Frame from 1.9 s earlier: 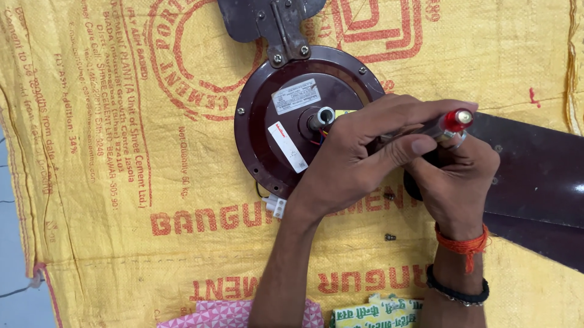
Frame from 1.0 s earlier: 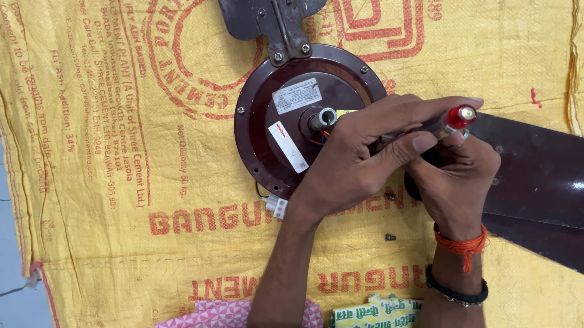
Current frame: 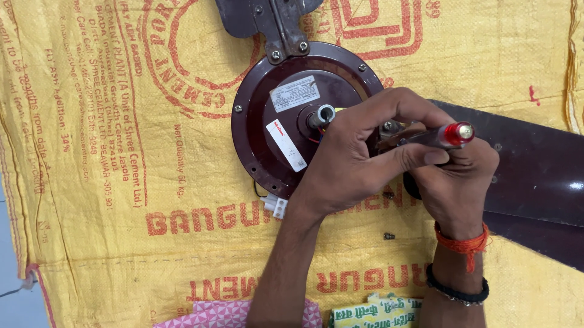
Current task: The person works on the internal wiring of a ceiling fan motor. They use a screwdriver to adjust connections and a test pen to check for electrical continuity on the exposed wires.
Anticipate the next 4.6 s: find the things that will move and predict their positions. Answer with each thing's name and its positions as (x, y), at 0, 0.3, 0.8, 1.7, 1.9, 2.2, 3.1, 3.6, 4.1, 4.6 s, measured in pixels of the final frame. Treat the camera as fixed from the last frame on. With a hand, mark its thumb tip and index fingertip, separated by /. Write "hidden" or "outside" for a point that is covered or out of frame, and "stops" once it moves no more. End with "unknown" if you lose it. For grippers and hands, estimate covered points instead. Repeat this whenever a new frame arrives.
clear test pen screwdriver with red cap: (431, 139) (436, 135) (435, 140) (441, 133) (440, 131) (439, 130) (440, 137) (433, 130) (435, 126) (441, 126)
left hand: (441, 161)/(438, 138) (435, 155)/(448, 130) (438, 159)/(441, 130) (433, 148)/(451, 127) (432, 148)/(450, 123) (432, 148)/(446, 121) (439, 156)/(440, 131) (437, 144)/(447, 112) (438, 143)/(442, 111) (440, 136)/(446, 116)
right hand: (406, 145)/(409, 133) (409, 142)/(414, 148) (402, 149)/(407, 143) (414, 144)/(413, 156) (414, 145)/(412, 152) (409, 144)/(411, 158) (411, 144)/(407, 138) (417, 144)/(416, 147) (416, 147)/(416, 152) (414, 142)/(416, 146)

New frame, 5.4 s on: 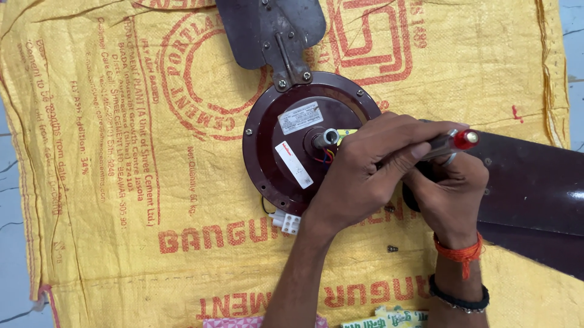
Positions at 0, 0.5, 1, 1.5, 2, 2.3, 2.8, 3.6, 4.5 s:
clear test pen screwdriver with red cap: (434, 149) (436, 149) (439, 154) (436, 152) (429, 155) (440, 157) (435, 152) (443, 158) (432, 151)
left hand: (427, 151)/(443, 133) (428, 151)/(446, 134) (434, 162)/(443, 145) (441, 172)/(442, 142) (442, 173)/(436, 150) (437, 172)/(447, 144) (443, 181)/(443, 145) (439, 170)/(444, 149) (440, 167)/(433, 144)
right hand: (409, 158)/(419, 171) (407, 158)/(413, 160) (410, 160)/(413, 158) (413, 165)/(410, 154) (407, 163)/(409, 153) (412, 158)/(413, 161) (413, 163)/(414, 160) (412, 161)/(409, 152) (409, 162)/(405, 156)

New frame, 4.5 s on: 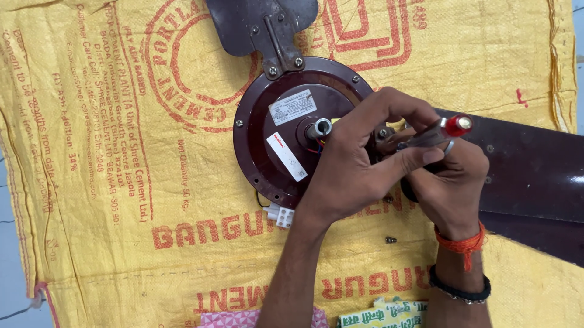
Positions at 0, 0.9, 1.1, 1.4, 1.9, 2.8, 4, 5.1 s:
clear test pen screwdriver with red cap: (428, 138) (438, 143) (425, 137) (430, 138) (430, 137) (432, 144) (436, 137) (438, 145)
left hand: (436, 154)/(429, 129) (431, 160)/(437, 135) (429, 157)/(436, 132) (431, 154)/(436, 132) (434, 158)/(435, 131) (432, 160)/(438, 133) (432, 153)/(440, 125) (436, 162)/(431, 137)
right hand: (404, 150)/(401, 143) (408, 151)/(407, 147) (409, 151)/(411, 160) (407, 151)/(421, 170) (408, 152)/(421, 169) (406, 158)/(407, 149) (407, 147)/(410, 145) (402, 150)/(403, 134)

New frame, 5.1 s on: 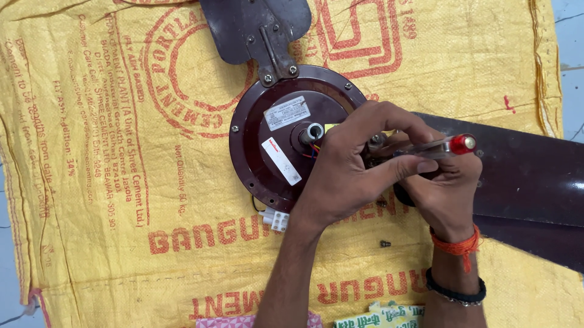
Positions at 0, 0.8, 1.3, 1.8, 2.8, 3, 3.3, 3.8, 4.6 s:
clear test pen screwdriver with red cap: (429, 151) (432, 145) (431, 149) (436, 144) (409, 134) (408, 131) (407, 130) (405, 131) (401, 128)
left hand: (428, 167)/(422, 144) (427, 163)/(428, 139) (424, 157)/(433, 139) (424, 157)/(435, 131) (427, 155)/(427, 126) (427, 152)/(426, 123) (424, 148)/(425, 122) (422, 147)/(423, 121) (417, 144)/(421, 115)
right hand: (395, 158)/(396, 142) (400, 157)/(402, 149) (400, 156)/(402, 156) (401, 153)/(400, 149) (398, 147)/(405, 152) (398, 148)/(400, 147) (399, 148)/(401, 148) (391, 147)/(395, 147) (389, 147)/(394, 141)

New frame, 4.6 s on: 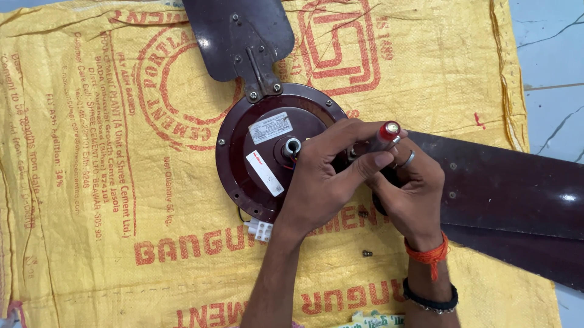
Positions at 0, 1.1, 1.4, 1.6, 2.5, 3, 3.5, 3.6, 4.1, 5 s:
clear test pen screwdriver with red cap: (374, 146) (376, 145) (375, 144) (374, 141) (384, 138) (381, 139) (389, 152) (388, 152) (384, 145) (377, 140)
left hand: (389, 160)/(391, 135) (389, 157)/(390, 135) (388, 154)/(390, 134) (388, 152)/(392, 133) (382, 146)/(388, 117) (384, 150)/(384, 120) (394, 168)/(400, 137) (394, 166)/(399, 135) (387, 159)/(392, 132) (381, 152)/(387, 130)
right hand: (367, 165)/(371, 160) (368, 167)/(374, 168) (368, 164)/(371, 165) (366, 164)/(368, 163) (374, 163)/(372, 151) (370, 166)/(371, 156) (378, 167)/(376, 162) (377, 166)/(378, 166) (374, 171)/(378, 172) (364, 186)/(362, 163)

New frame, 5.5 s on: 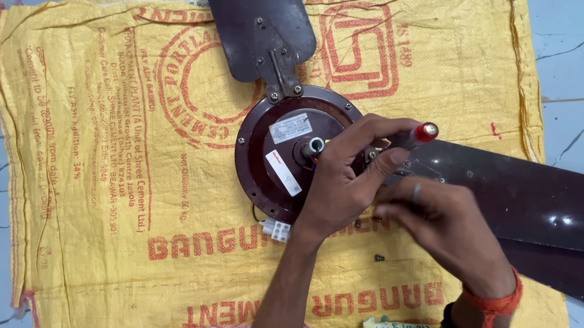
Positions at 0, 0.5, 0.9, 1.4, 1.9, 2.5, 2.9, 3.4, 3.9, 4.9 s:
clear test pen screwdriver with red cap: (403, 142) (405, 148) (434, 137) (427, 140) (409, 143) (413, 142) (413, 141) (414, 139) (417, 143) (419, 150)
left hand: (409, 157)/(413, 135) (411, 157)/(416, 136) (399, 143)/(414, 121) (405, 147)/(417, 130) (406, 153)/(411, 132) (405, 152)/(418, 130) (399, 151)/(413, 130) (404, 151)/(414, 127) (409, 156)/(419, 131) (411, 161)/(407, 141)
right hand: (383, 213)/(383, 202) (393, 158)/(397, 153) (395, 155)/(401, 150) (394, 156)/(398, 158) (392, 157)/(394, 161) (388, 157)/(391, 159) (390, 156)/(391, 159) (391, 157)/(391, 157) (393, 158)/(396, 169) (389, 159)/(397, 164)

